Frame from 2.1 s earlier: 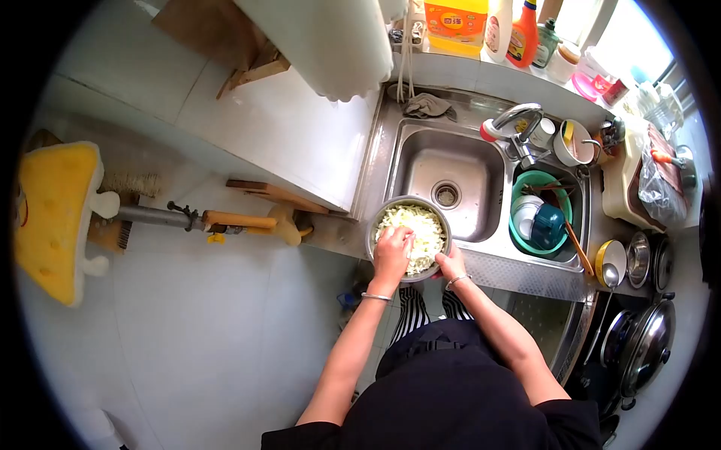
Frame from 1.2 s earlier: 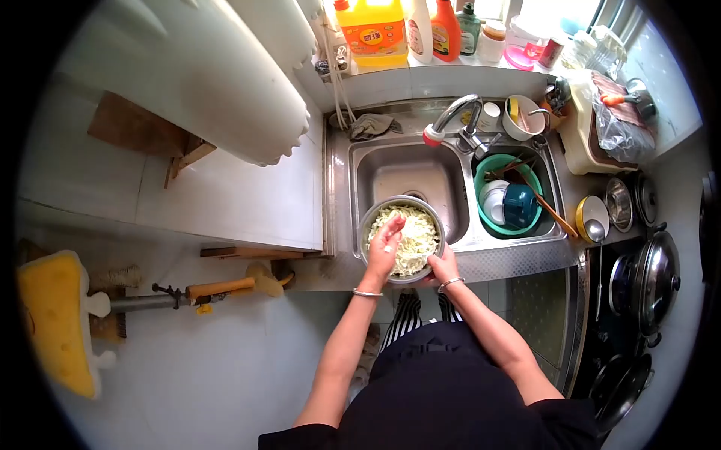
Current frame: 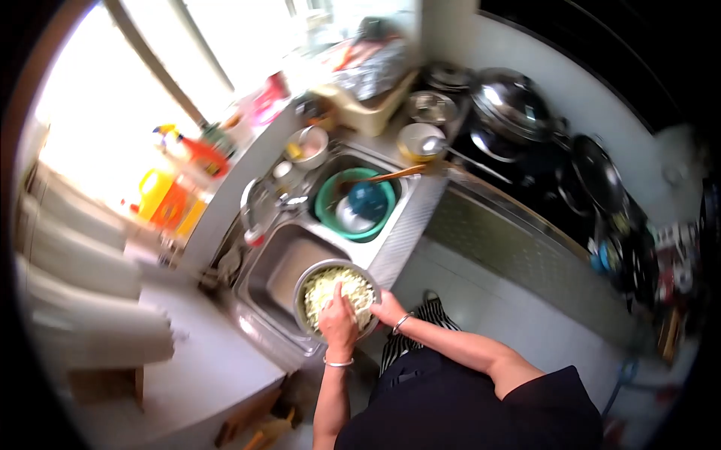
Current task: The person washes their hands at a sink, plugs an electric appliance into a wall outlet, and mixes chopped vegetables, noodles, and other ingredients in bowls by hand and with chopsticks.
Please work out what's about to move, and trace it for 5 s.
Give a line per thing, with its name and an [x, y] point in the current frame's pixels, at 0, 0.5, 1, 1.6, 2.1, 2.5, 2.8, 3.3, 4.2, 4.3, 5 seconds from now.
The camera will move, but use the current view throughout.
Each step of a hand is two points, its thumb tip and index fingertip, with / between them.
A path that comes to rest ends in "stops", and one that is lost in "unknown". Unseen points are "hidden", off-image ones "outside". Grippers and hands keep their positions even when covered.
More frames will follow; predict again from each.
steel bowl of chopped cabbage: [337, 300] [487, 301] [607, 316] [643, 328] [659, 335] [663, 321] [667, 303] [662, 285] stops
left hand: [347, 299]/[339, 285] [528, 319]/[536, 308] [623, 337]/[629, 331] [651, 339]/[656, 338] [668, 344]/[671, 343] [672, 327]/[675, 326] [676, 308]/[679, 306] [672, 287]/[673, 283] [680, 288]/[680, 282] [681, 290]/[682, 284] [645, 353]/[646, 350]
right hand: [370, 304]/[366, 290] [513, 320]/[512, 306] [609, 345]/[611, 334] [639, 349]/[640, 344] [655, 354]/[655, 349] [661, 338]/[661, 333] [666, 319]/[665, 315] [665, 297]/[663, 293] [680, 287]/[679, 285] [680, 287]/[680, 286] [640, 339]/[638, 346]

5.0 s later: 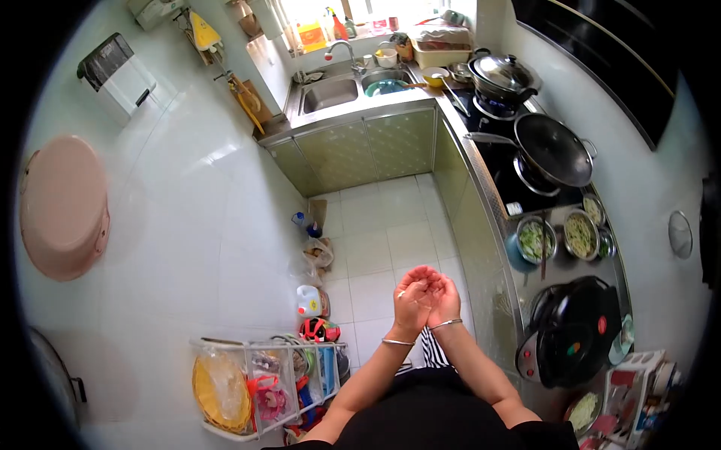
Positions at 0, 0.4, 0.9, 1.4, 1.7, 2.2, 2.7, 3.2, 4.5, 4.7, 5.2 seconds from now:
left hand: [424, 281]/[425, 267] [391, 168]/[390, 158] [345, 103]/[344, 98] [322, 69]/[321, 66] [321, 71]/[320, 69] [327, 69]/[328, 66] [330, 66]/[332, 64] [325, 72]/[331, 73] [326, 71]/[326, 70] [330, 67]/[331, 67] [328, 74]/[329, 74]
right hand: [445, 275]/[431, 270] [409, 167]/[398, 165] [358, 106]/[351, 105] [336, 71]/[332, 72] [349, 75]/[355, 81] [364, 65]/[366, 71] [364, 67]/[365, 71] [324, 73]/[324, 78] [327, 74]/[325, 77] [331, 78]/[329, 83] [333, 71]/[328, 74]

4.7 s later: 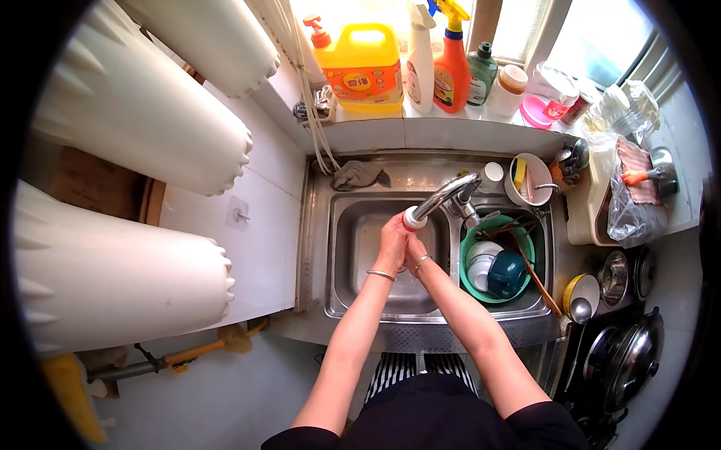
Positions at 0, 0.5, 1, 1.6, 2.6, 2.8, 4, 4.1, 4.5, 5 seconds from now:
left hand: [410, 221]/[412, 212] [400, 234]/[402, 224] [397, 227]/[398, 224] [406, 256]/[397, 253] [413, 296]/[422, 293] [466, 335]/[479, 339] outside outside outside outside
right hand: [403, 226]/[395, 230] [411, 211]/[396, 208] [459, 233]/[466, 227] [472, 222]/[477, 216] [464, 322]/[457, 308] [493, 362]/[492, 349] outside outside outside outside

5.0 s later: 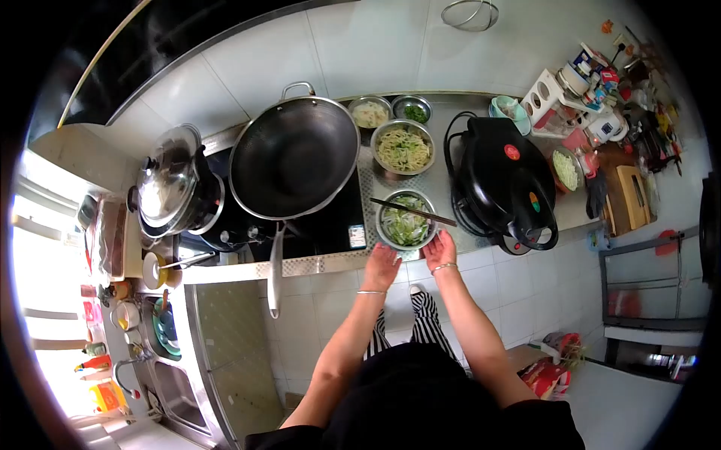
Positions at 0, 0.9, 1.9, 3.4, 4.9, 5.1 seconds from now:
dark gray cloth: [595, 193] [595, 193] [595, 193] [580, 234] [570, 210] [570, 210]
black power cord with plug: [448, 143] [448, 143] [448, 143] hidden [436, 205] [435, 207]
left hand: [381, 247]/[381, 241] [478, 262]/[482, 256] [583, 230]/[584, 228] [586, 230]/[588, 225] [475, 224]/[469, 221] [468, 224]/[468, 222]
right hand: [442, 229]/[437, 231] [463, 267]/[461, 264] [599, 219]/[600, 219] [593, 233]/[587, 225] [573, 215]/[569, 214] [562, 209]/[558, 209]

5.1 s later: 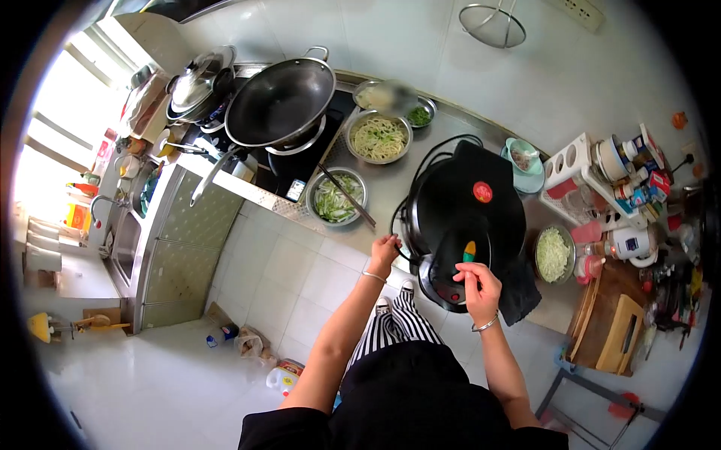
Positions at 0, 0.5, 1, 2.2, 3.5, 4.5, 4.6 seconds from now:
black power cord with plug: [398, 213] [394, 197] [390, 185] [486, 93] [539, 80] [496, 50] [500, 52]
left hand: [394, 236]/[397, 235] [386, 243]/[388, 242] [385, 241]/[387, 236] [405, 216]/[407, 199] [461, 47]/[466, 33] [472, 92]/[471, 80] [476, 116]/[480, 105]
right hand: [471, 271]/[465, 267] [400, 199]/[399, 198] [400, 205]/[396, 202] [514, 62]/[519, 62] unknown

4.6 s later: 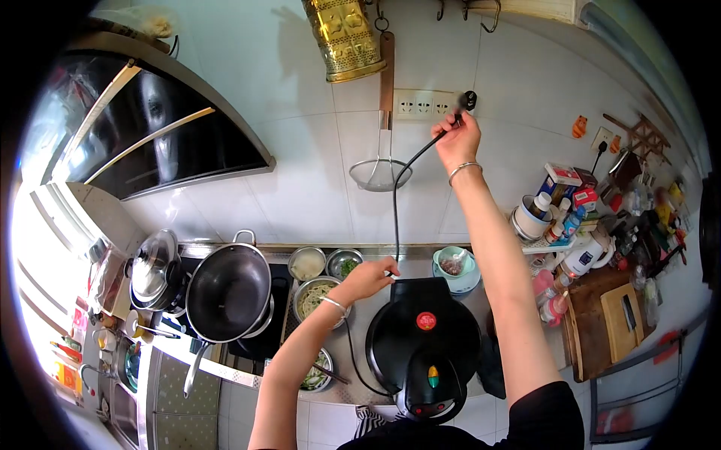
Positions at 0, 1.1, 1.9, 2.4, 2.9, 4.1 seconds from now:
black power cord with plug: [395, 191] [408, 227] [415, 218] [418, 216] [412, 221] [421, 222]
left hand: [390, 278]/[390, 268] [429, 128]/[422, 129] [422, 124]/[416, 121] [421, 121]/[416, 119] [425, 125]/[418, 120] [421, 115]/[418, 122]
right hand: [461, 111]/[456, 113] [436, 131]/[429, 133] [428, 125]/[418, 127] [427, 123]/[416, 126] [431, 126]/[419, 127] [429, 110]/[425, 129]

